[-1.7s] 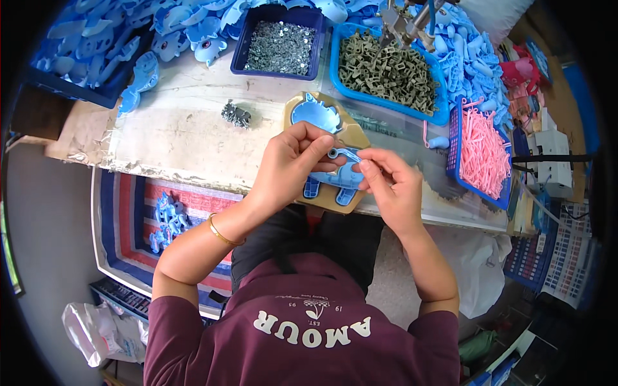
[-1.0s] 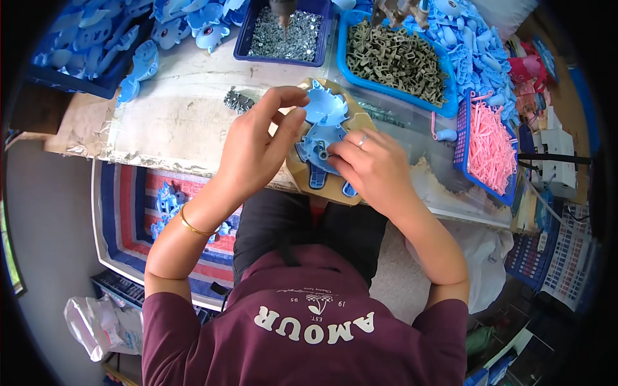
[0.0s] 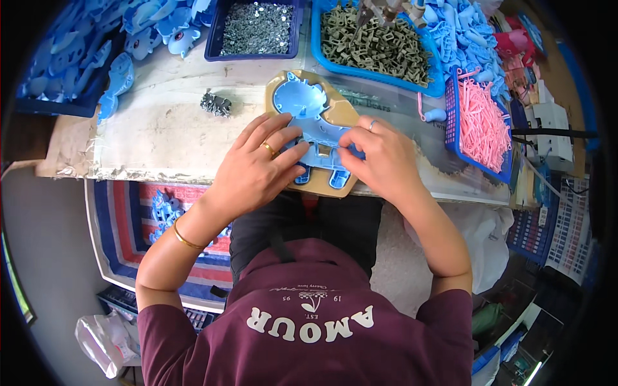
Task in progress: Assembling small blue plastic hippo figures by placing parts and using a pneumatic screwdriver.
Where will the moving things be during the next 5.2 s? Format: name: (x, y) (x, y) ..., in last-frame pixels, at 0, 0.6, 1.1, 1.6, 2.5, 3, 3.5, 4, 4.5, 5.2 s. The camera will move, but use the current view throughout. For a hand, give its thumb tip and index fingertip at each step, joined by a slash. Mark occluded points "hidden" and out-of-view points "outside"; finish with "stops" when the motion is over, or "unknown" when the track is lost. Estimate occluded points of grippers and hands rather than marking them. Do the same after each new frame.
orange electric screwdriver: outside outside outside outside (425, 29) (425, 55) (419, 63) (396, 25) outside outside
black pneumatic screwdriver with hoses: outside outside outside outside outside outside outside outside outside (421, 53)
left hand: (298, 170)/(303, 148) (242, 75)/(239, 72) (266, 48)/(259, 41) (294, 75)/(292, 69) (335, 154)/(325, 144) (337, 171)/(337, 143) (334, 169)/(330, 150) (324, 168)/(327, 143) (315, 174)/(323, 146) (314, 175)/(315, 151)

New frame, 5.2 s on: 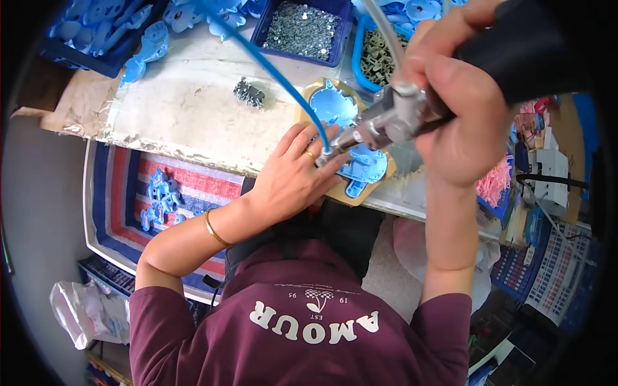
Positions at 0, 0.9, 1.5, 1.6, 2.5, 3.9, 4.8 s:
black pneumatic screwdriver with hoses: (454, 92) outside stops
blue hippo leg piece: hidden hidden (412, 117) (404, 130) (370, 147) (365, 153) (367, 159)
blue hippo shell half with eye: hidden (476, 23) (476, 23) (476, 23) (476, 14) outside outside
left hand: (332, 180)/(339, 158) (188, 223)/(187, 176) (371, 170)/(407, 151) (365, 171)/(405, 158) (335, 182)/(359, 169) (330, 185)/(354, 172) (329, 189)/(353, 180)
right hand: (428, 53)/(437, 6) (465, 85)/(473, 74) (410, 116)/(402, 98) (400, 138)/(385, 124) (471, 23)/(472, 20) (475, 55)/(476, 50) (463, 54)/(467, 48)

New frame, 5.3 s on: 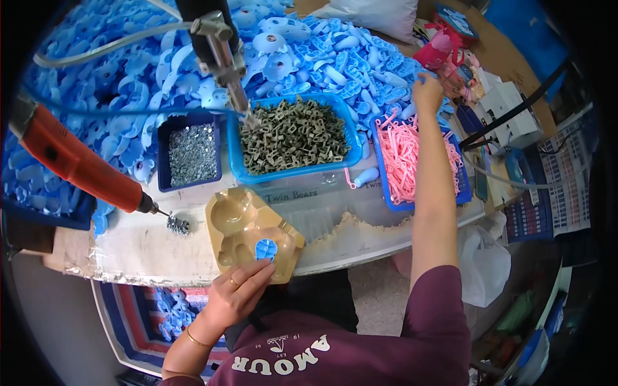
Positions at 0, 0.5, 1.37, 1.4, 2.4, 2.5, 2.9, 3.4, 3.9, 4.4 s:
blue hippo leg piece: (266, 251) (284, 243) (278, 268) stops
blue hippo leg piece: (423, 79) (298, 154) (258, 253) (257, 254) (250, 269) stops
blue hippo body shell: (102, 201) (102, 201) (106, 205) (109, 208) (243, 233) (244, 234) (245, 232) (246, 237) (253, 233) (247, 231)
left hand: (262, 280)/(273, 267) (286, 278)/(295, 258) (109, 232)/(105, 226) (111, 237)/(107, 231) (253, 267)/(233, 226) (254, 269)/(233, 228) (258, 271)/(239, 226) (265, 267)/(244, 220) (269, 262)/(255, 223) (176, 213)/(163, 199)
right hand: (415, 78)/(416, 74) (306, 153)/(292, 138) (261, 249)/(249, 237) (259, 249)/(247, 236) (288, 258)/(264, 225) (291, 260)/(266, 225) (293, 255)/(278, 218) (291, 261)/(270, 219) (295, 257)/(284, 222) (304, 252)/(290, 220)

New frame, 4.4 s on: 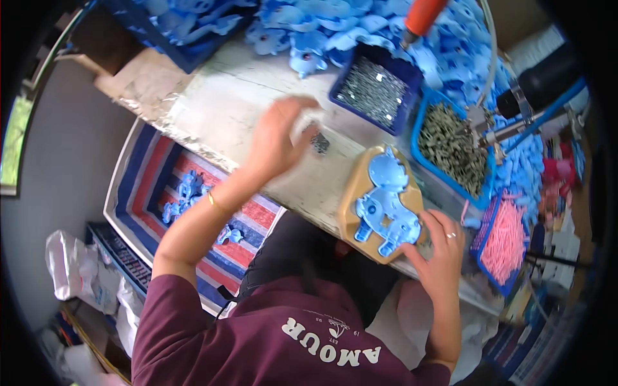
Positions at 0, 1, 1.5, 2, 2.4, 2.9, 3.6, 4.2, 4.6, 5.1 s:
blue hippo body shell with eye: (307, 55) (266, 59) (255, 81) (286, 125) (297, 135) (263, 111) (253, 95) stops
left hand: (312, 127)/(311, 105) (261, 81)/(264, 70) (244, 110)/(252, 95) (260, 163)/(276, 144) (294, 176)/(293, 151) (260, 141)/(264, 128) (239, 134)/(229, 115) (378, 201)/(388, 193) (414, 193)/(417, 188) (444, 168)/(442, 151)
right hand: (406, 246)/(420, 214) (417, 235)/(419, 225) (419, 232)/(420, 225) (303, 188)/(311, 143) (315, 170)/(319, 142) (315, 176)/(318, 147) (476, 197)/(477, 189) (464, 167)/(473, 155) (470, 162)/(468, 156) (456, 168)/(453, 159)

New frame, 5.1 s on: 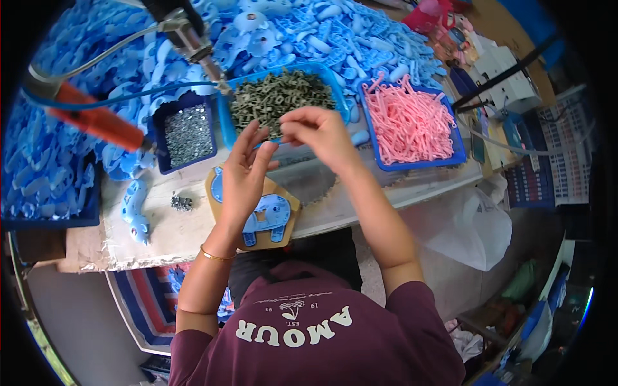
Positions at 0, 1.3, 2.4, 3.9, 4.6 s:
orange electric screwdriver: (95, 118) (95, 118) (95, 118) (95, 118) (181, 100)
pink lever with ring end: hidden (262, 200) (244, 217) (223, 226) (223, 226)
left hand: (265, 142)/(262, 127) (250, 187)/(259, 186) (213, 203)/(215, 196) (239, 223)/(235, 208) (214, 139)/(204, 136)
right hand: (286, 125)/(282, 119) (275, 205)/(274, 195) (255, 216)/(255, 211) (111, 189)/(105, 131) (164, 153)/(168, 123)

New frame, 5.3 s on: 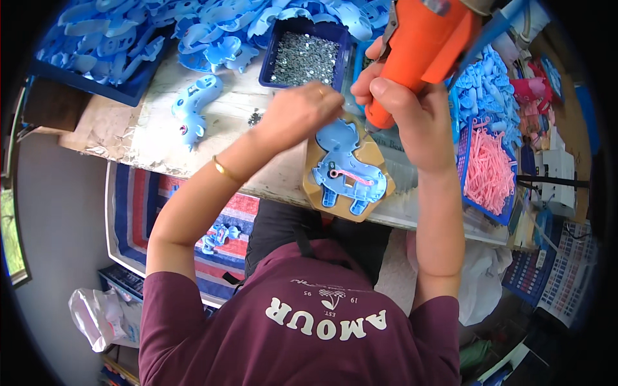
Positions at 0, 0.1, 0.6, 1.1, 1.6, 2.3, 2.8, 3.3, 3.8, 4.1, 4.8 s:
orange electric screwdriver: (417, 53) (433, 62) (452, 85) (441, 123) (441, 127) (419, 108) (277, 42) stops
black pneumatic screwdriver with hoses: (443, 53) (443, 53) (443, 53) (443, 53) (443, 53) (443, 53) (443, 53) (454, 81) (454, 77) (470, 42) outside
blue hippo body shell: (346, 166) (346, 166) (346, 166) (346, 166) (346, 166) (346, 166) (346, 166) (346, 166) (346, 166) (364, 177) hidden
pink lever with ring end: (350, 176) (350, 176) (350, 176) (350, 176) (350, 176) (350, 176) (350, 176) (350, 176) (350, 176) (364, 186) hidden
left hand: (339, 114)/(332, 106) (352, 141)/(345, 133) (365, 168)/(357, 156) (353, 200)/(360, 177) (351, 197)/(357, 179) (352, 196)/(359, 176) (327, 198)/(338, 181) (335, 198)/(343, 179) (332, 195)/(342, 178) (323, 198)/(328, 189) (278, 231)/(290, 198)
right hand: (377, 86)/(368, 54) (383, 94)/(375, 60) (391, 110)/(383, 84) (397, 144)/(391, 118) (396, 143)/(392, 122) (383, 140)/(381, 104) unknown

